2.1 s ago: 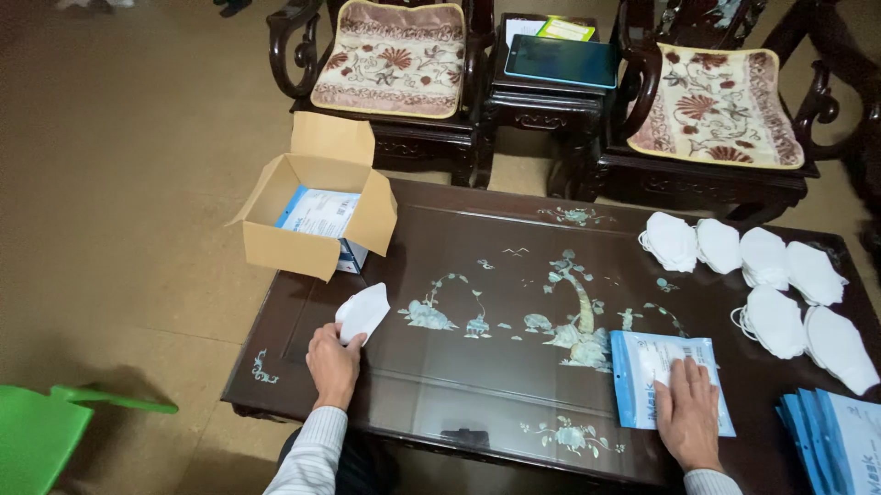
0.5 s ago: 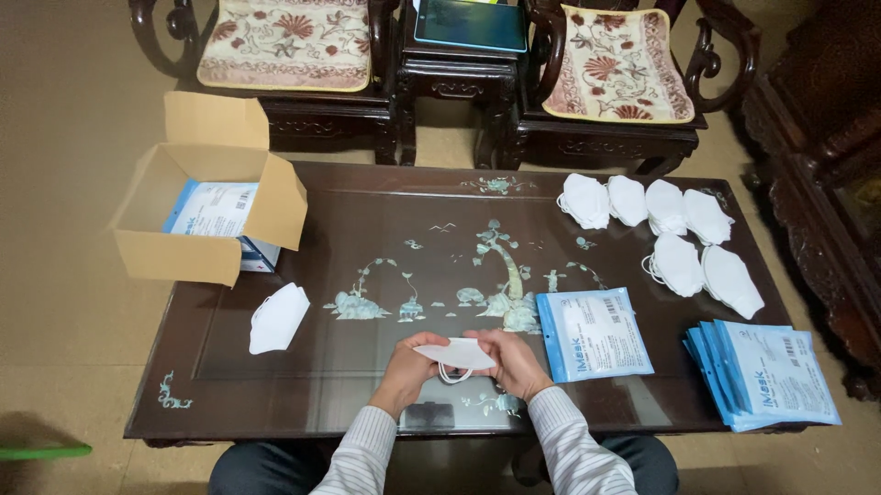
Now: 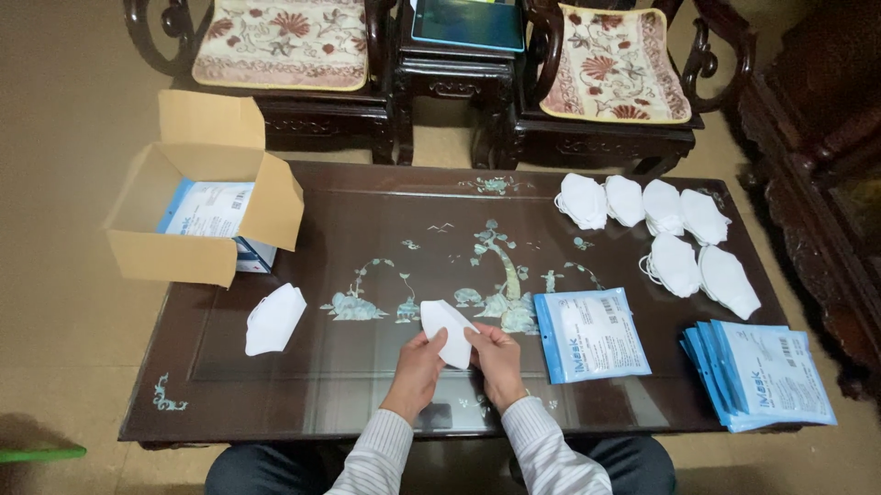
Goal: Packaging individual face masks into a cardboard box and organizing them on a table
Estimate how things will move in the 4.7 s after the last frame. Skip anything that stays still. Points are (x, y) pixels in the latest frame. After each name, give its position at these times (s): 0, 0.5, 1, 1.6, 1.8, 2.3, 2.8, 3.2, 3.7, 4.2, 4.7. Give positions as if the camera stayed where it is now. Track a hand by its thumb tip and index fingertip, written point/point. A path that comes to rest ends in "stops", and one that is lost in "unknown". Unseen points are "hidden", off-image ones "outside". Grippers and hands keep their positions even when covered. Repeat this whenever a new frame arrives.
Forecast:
white folded face mask: (449, 331) (449, 335) (451, 338) (430, 329) hidden hidden hidden hidden hidden hidden hidden
blue and white mask pouch: (591, 334) (591, 334) (575, 332) (470, 329) (465, 333) (470, 331) (468, 331) (468, 334) (515, 322) (587, 322) (585, 324)
left hand: (445, 331)/(450, 328) (445, 334)/(448, 329) (444, 335)/(450, 329) (436, 340)/(444, 339) (414, 319)/(436, 322) (460, 328)/(461, 328) (449, 330)/(449, 337) (448, 330)/(434, 343) (410, 333)/(405, 322) (403, 333)/(402, 324) (280, 336)/(239, 321)
right hand: (466, 331)/(471, 327) (558, 341)/(576, 326) (552, 344)/(555, 337) (441, 352)/(449, 348) (472, 333)/(486, 301) (471, 341)/(479, 305) (467, 344)/(475, 307) (462, 345)/(471, 310) (507, 328)/(518, 300) (583, 331)/(594, 306) (580, 329)/(591, 305)

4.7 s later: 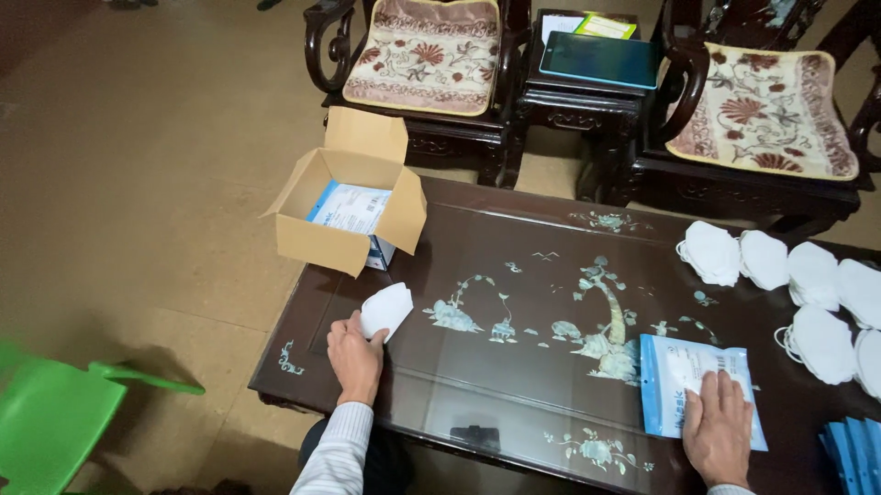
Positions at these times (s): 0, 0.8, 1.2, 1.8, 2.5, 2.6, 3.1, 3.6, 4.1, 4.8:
white folded face mask: (385, 311) (473, 335) (553, 349) (550, 351) (547, 376) (548, 371) (547, 369) (548, 371) (543, 363) hidden
blue and white mask pouch: (701, 391) (701, 391) (701, 391) (701, 391) (701, 391) (701, 391) (704, 391) (700, 393) (586, 371) (577, 374)
left hand: (385, 333)/(355, 312) (451, 342)/(446, 353) (547, 364)/(548, 365) (544, 366)/(544, 364) (514, 342)/(542, 347) (516, 342)/(545, 347) (542, 363)/(545, 360) (541, 365)/(545, 362) (545, 369)/(551, 377) (567, 356)/(577, 354)
right hand: (692, 397)/(709, 373) (665, 381)/(681, 361) (560, 357)/(553, 368) (559, 369)/(553, 370) (562, 373)/(563, 366) (563, 369)/(566, 364) (653, 383)/(681, 368) (666, 396)/(678, 386) (559, 383)/(564, 373) (575, 379)/(592, 345)

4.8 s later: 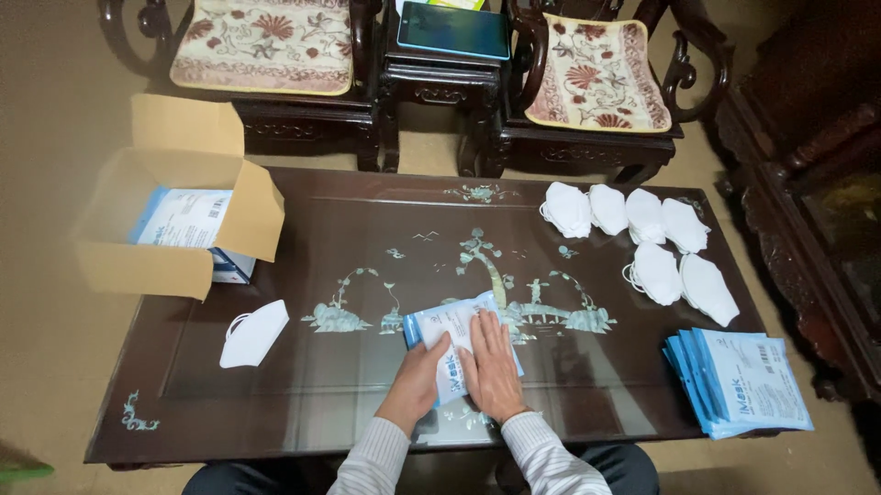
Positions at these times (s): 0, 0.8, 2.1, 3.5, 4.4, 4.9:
white folded face mask: (253, 336) (253, 336) (253, 336) (429, 328) (433, 332) (435, 352)
blue and white mask pouch: (461, 348) (461, 348) (560, 337) stops
left hand: (449, 333)/(460, 328) (440, 340)/(446, 342) (303, 335)/(292, 326) (424, 342)/(428, 342) (431, 346)/(432, 347) (427, 361)/(417, 346)
right hand: (462, 352)/(474, 315) (456, 357)/(462, 320) (554, 336)/(566, 312) (445, 336)/(441, 346) (446, 345)/(442, 347) (459, 336)/(442, 352)

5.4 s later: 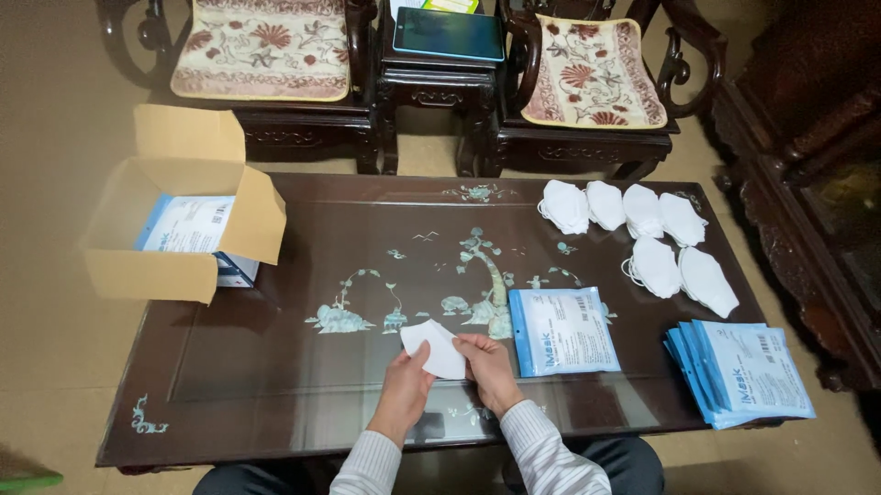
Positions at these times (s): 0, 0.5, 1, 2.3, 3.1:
white folded face mask: (434, 348) (438, 351) (458, 353) hidden hidden
blue and white mask pouch: (563, 331) (564, 328) (519, 331) (468, 339) (467, 340)
left hand: (427, 343)/(434, 339) (428, 346)/(434, 338) (450, 344)/(461, 341) (460, 332)/(460, 330) (448, 336)/(443, 328)
right hand: (454, 340)/(456, 340) (522, 335)/(550, 317) (502, 345)/(508, 336) (474, 342)/(485, 306) (468, 343)/(475, 311)

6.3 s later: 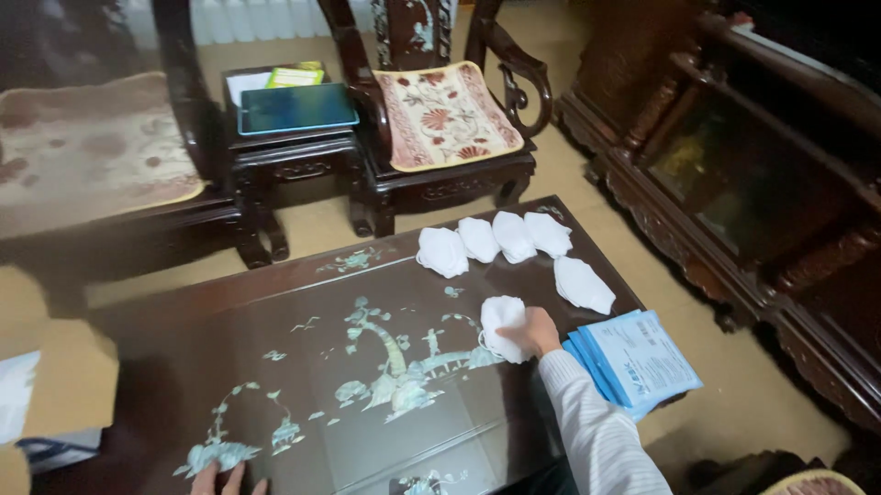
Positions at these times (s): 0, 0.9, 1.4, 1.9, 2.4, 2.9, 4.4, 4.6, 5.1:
stack of white face masks: (505, 327) (108, 493) outside stops
white folded face mask: hidden hidden outside (328, 439) (330, 426) (332, 424) (337, 445) stops
blue and white mask pouch: (643, 356) (643, 356) (643, 356) (643, 356) (643, 356) (643, 356) (578, 343) (456, 387) (444, 389)
left hand: (261, 480)/(240, 463) outside outside (294, 448)/(310, 440) (333, 444)/(337, 442) (334, 455)/(338, 444) (334, 443)/(339, 437) stops
right hand: (497, 332)/(517, 324) (409, 428)/(430, 384) (407, 429)/(429, 389) (338, 445)/(332, 438) (344, 437)/(342, 444) (351, 447)/(344, 449) (566, 361)/(567, 358) (432, 398)/(442, 398) (422, 401)/(429, 396)

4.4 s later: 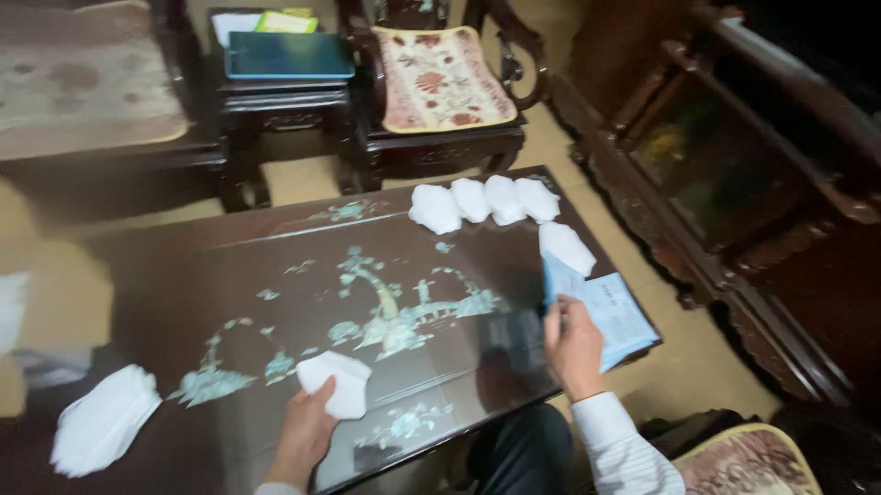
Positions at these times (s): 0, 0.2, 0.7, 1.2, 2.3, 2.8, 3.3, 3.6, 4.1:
blue and white mask pouch: (570, 292) (450, 330) (426, 339) (366, 367) (357, 365) (362, 367) (392, 351) (446, 330) (445, 329)
left hand: (332, 380)/(335, 376) (335, 380)/(338, 376) (334, 378)/(340, 373) (348, 385)/(355, 389) (353, 370)/(355, 367) (347, 373)/(353, 374) (309, 390)/(305, 379) (314, 389)/(315, 379) (95, 437)/(46, 434)
right hand: (554, 312)/(556, 309) (429, 340)/(438, 341) (417, 346)/(423, 342) (369, 386)/(377, 388) (366, 370)/(370, 332) (361, 372)/(362, 340) (374, 361)/(386, 328) (432, 340)/(438, 313) (427, 336)/(435, 310)

